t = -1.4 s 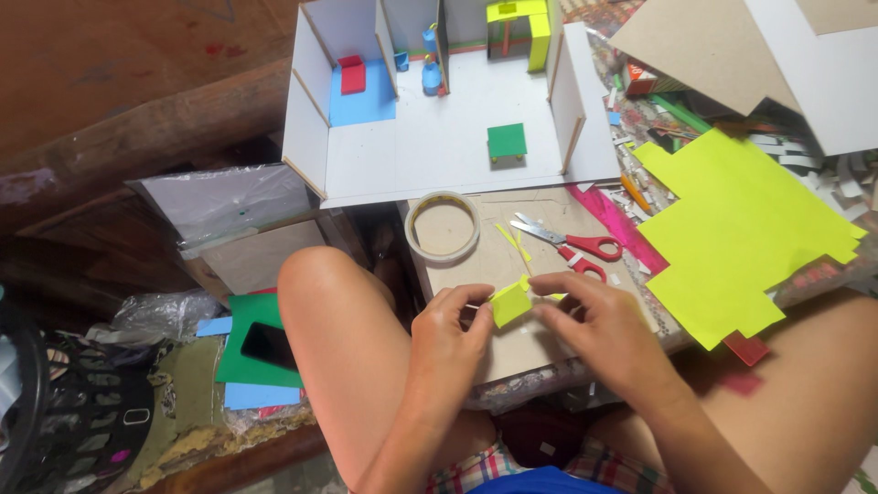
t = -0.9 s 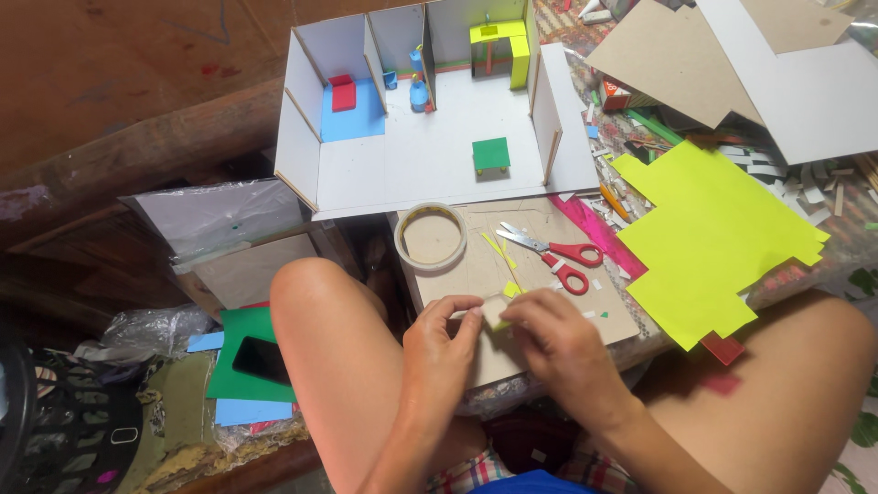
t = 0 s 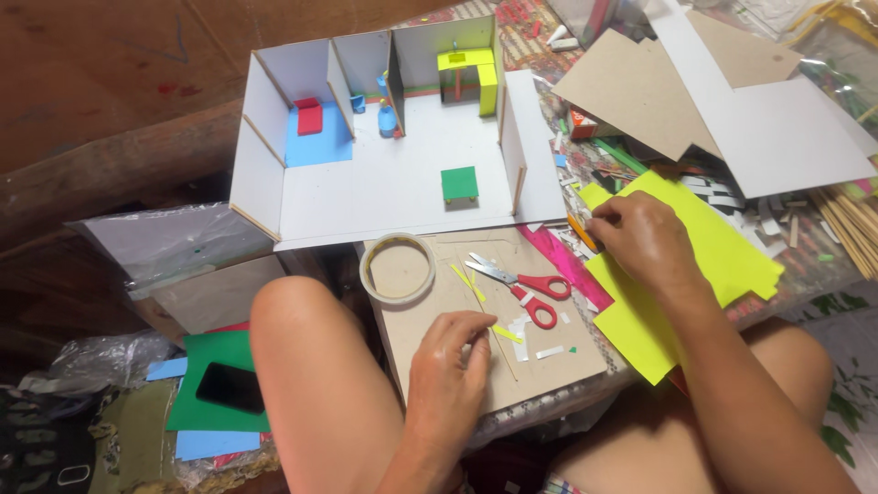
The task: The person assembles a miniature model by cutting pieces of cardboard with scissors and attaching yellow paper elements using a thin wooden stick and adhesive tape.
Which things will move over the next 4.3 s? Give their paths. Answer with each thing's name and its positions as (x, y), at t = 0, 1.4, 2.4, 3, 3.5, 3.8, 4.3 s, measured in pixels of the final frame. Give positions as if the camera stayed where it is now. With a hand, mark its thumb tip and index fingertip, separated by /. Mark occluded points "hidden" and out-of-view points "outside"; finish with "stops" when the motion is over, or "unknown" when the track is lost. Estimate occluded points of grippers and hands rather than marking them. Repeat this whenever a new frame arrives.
large neon yellow paper sheet: (686, 268) (686, 268) (700, 251) (712, 242) (801, 144) (673, 225) (672, 246)
pink plastic ruler: (583, 281) (583, 281) (583, 281) (618, 309) (609, 322) (607, 321) (542, 236)
left hand: (482, 339)/(487, 321) (505, 321)/(512, 306) (569, 319)/(573, 297) (620, 342)/(633, 300) (638, 366)/(656, 322) (602, 309)/(608, 281) (312, 246)/(266, 239)
right hand: (598, 221)/(601, 214) (621, 201)/(623, 196) (625, 371)/(616, 276) (702, 310)/(702, 259) (851, 188)/outside (711, 296)/(706, 256) (584, 225)/(584, 200)

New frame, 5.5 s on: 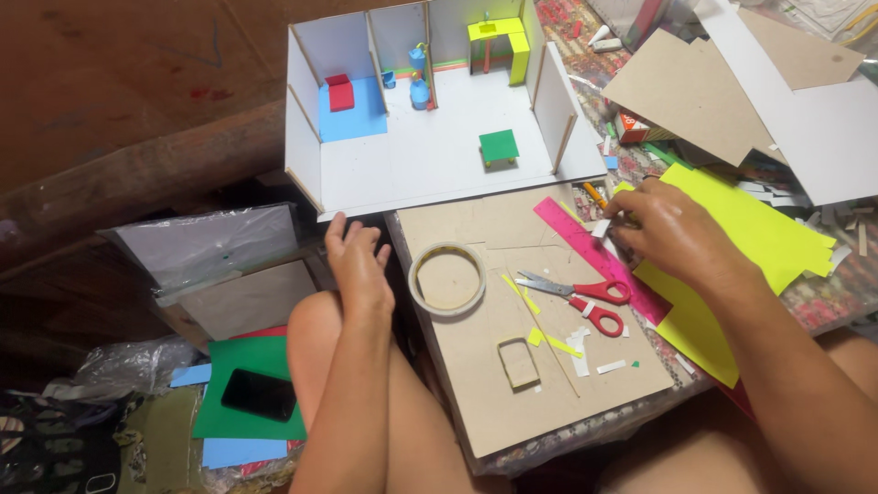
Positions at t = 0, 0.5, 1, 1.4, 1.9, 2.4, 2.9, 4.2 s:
red-handled scissors: (573, 295) (581, 297) (589, 299) (598, 299) (607, 296) (615, 294) (628, 298) (602, 312)
roll of white tape: (447, 279) (446, 279) (439, 274) (446, 280) (497, 332) stops
pink plastic ruler: (620, 279) (620, 279) (620, 279) (620, 279) (620, 279) (620, 279) (620, 279) (604, 257)
notched cardboard sheet with rectangular hole: (494, 224) (494, 224) (494, 224) (494, 224) (532, 228) (547, 237) (510, 234) (531, 260)
left hand: (372, 233)/(339, 214) (445, 251)/(441, 232) (424, 250)/(419, 234) (508, 253)/(474, 224) (502, 259)/(498, 218) (530, 230)/(521, 205) (529, 252)/(532, 235) (483, 295)/(479, 290)
right hand: (618, 233)/(612, 217) (524, 268)/(518, 251) (598, 322)/(599, 292) (635, 329)/(638, 304) (633, 322)/(635, 292) (647, 322)/(645, 294) (665, 322)/(652, 292) (622, 300)/(636, 255)

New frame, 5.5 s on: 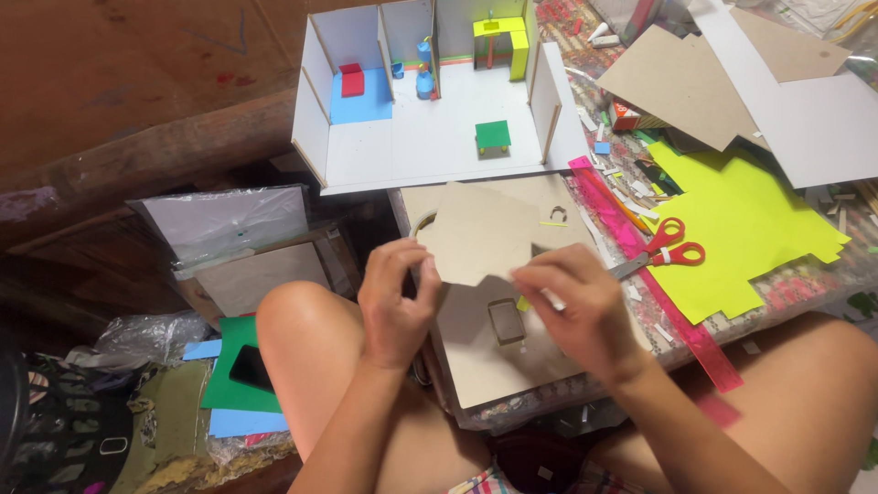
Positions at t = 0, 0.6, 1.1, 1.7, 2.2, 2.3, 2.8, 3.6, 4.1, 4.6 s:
red-handled scissors: (650, 255) (650, 255) (646, 260) (653, 256) (649, 250) (647, 240) (601, 301) (573, 284) (588, 282) (608, 277)
notched cardboard sheet with rectangular hole: (487, 233) (467, 233) (474, 232) (475, 190) (476, 178) (473, 183) (482, 159) (514, 163) (538, 154) (562, 181)
left hand: (430, 263)/(426, 258) (462, 279)/(455, 264) (469, 277)/(464, 258) (481, 262)/(477, 245) (494, 248)/(486, 229) (491, 247)/(482, 228) (514, 226)/(501, 206) (548, 235)/(531, 215) (570, 244)/(555, 223) (588, 257)/(575, 233)
right hand: (525, 280)/(523, 269) (526, 297)/(513, 273) (680, 263)/(657, 237) (691, 250)/(659, 231) (684, 251)/(661, 231) (685, 247)/(663, 222) (612, 346)/(590, 301) (580, 332)/(559, 289) (590, 324)/(571, 287) (604, 317)/(585, 290)

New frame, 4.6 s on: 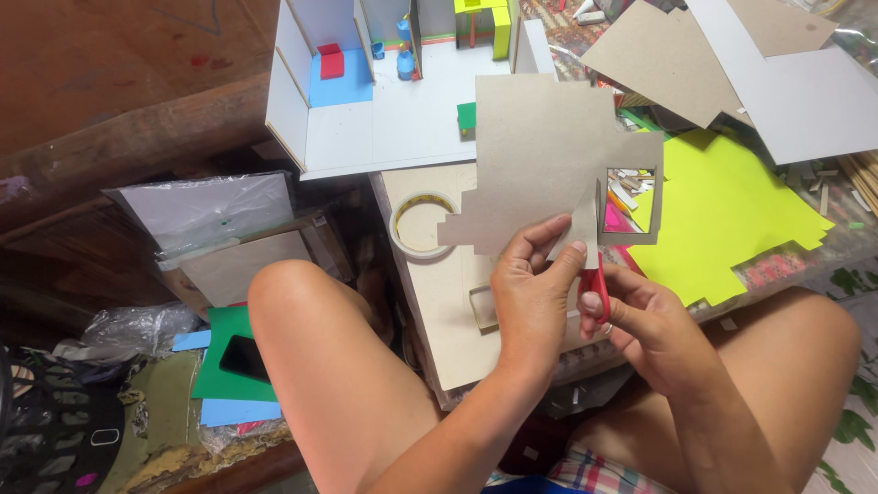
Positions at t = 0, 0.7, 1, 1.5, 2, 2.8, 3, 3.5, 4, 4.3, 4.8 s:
red-handled scissors: (598, 263) (636, 314) (634, 301) (617, 300) (615, 304) (594, 278) (595, 266) (633, 231) (603, 264) (551, 297) (557, 310)
notched cardboard sheet with rectangular hole: (551, 165) (644, 180) (632, 181) (623, 194) (618, 198) (579, 209) (573, 195) (624, 168) (617, 207) stops
small cardboard piece with trimmed corners: hidden hidden hidden hidden hidden (524, 255) (506, 258) (492, 255) (497, 243) (523, 258) (526, 268)
left hand: (578, 243)/(566, 219) (556, 262)/(570, 244) (563, 261)/(573, 245) (562, 268)/(575, 250) (565, 269)/(580, 251) (523, 254)/(529, 230) (504, 261)/(509, 235) (497, 267)/(495, 241) (498, 244)/(500, 214) (523, 256)/(524, 225) (528, 264)/(530, 231)
right hand: (594, 303)/(576, 277) (694, 356)/(626, 339) (686, 339)/(620, 324) (652, 351)/(605, 311) (649, 355)/(603, 328) (621, 318)/(577, 295) (609, 309)/(581, 284) (653, 264)/(621, 251) (631, 283)/(579, 268) (566, 356)/(538, 309) (565, 367)/(551, 321)

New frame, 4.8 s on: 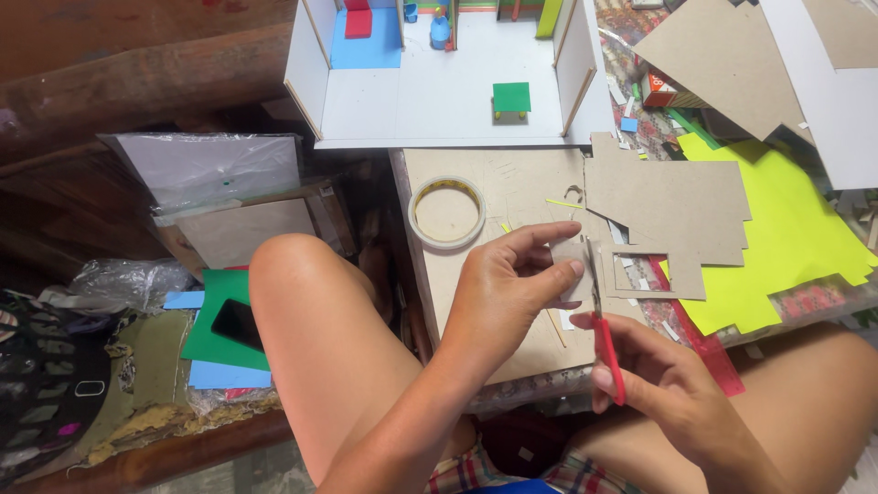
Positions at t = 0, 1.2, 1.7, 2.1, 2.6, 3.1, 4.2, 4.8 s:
red-handled scissors: (599, 318) (620, 332) (623, 323) (613, 329) (600, 333) (601, 291) (576, 257) (576, 257)
small cardboard piece with trimmed corners: (572, 269) (593, 284) (598, 290) (579, 278) (562, 285) (490, 251) (519, 306) (532, 322)
left hand: (576, 266)/(579, 229) (599, 279)/(601, 240) (604, 293)/(600, 246) (577, 281)/(585, 257) (576, 285)/(573, 262) (492, 246)/(486, 235) (503, 280)/(513, 275) (523, 304)/(531, 292)
right hand: (598, 378)/(582, 325) (628, 397)/(598, 347) (622, 387)/(600, 346) (633, 392)/(600, 337) (613, 402)/(585, 345) (609, 333)/(621, 298) (544, 308)/(533, 285) (567, 298)/(551, 303)

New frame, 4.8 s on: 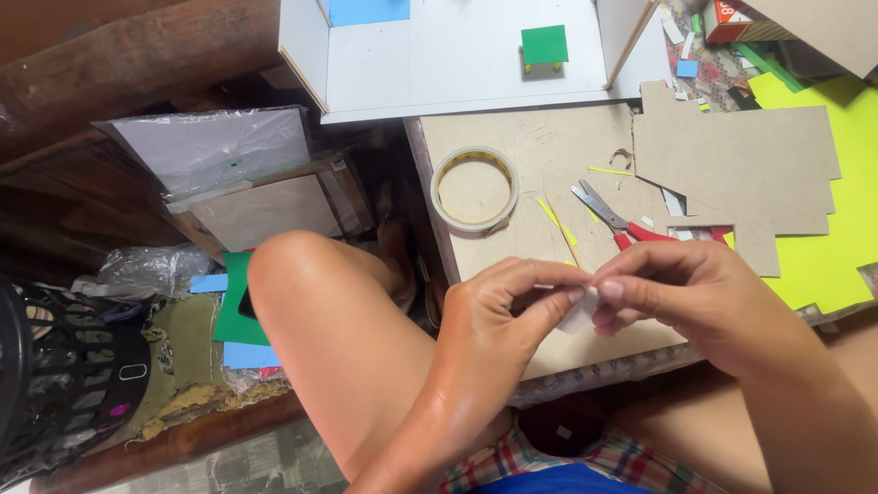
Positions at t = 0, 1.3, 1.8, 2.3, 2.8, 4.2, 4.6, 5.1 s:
red-handled scissors: (621, 229) (621, 229) (621, 229) (621, 229) (621, 229) hidden (637, 217) (640, 218)
roll of white tape: (475, 189) (475, 189) (475, 189) (475, 189) (491, 179) (505, 205) (482, 248) (508, 269)
small cardboard piece with trimmed corners: (579, 309) (565, 328) (563, 345) (556, 211) (549, 212) stops
left hand: (573, 297)/(581, 280) (560, 310)/(558, 297) (561, 326)/(557, 317) (557, 199)/(550, 196) (501, 223)/(500, 195) (524, 237)/(524, 182) (486, 249)/(466, 177) (506, 265)/(497, 176)
right hand: (619, 279)/(599, 283) (585, 322)/(576, 309) (582, 319)/(582, 323) (642, 276)/(655, 244) (660, 253)/(664, 234) (568, 196)/(560, 170) (648, 242)/(644, 219) (665, 256)/(678, 233)

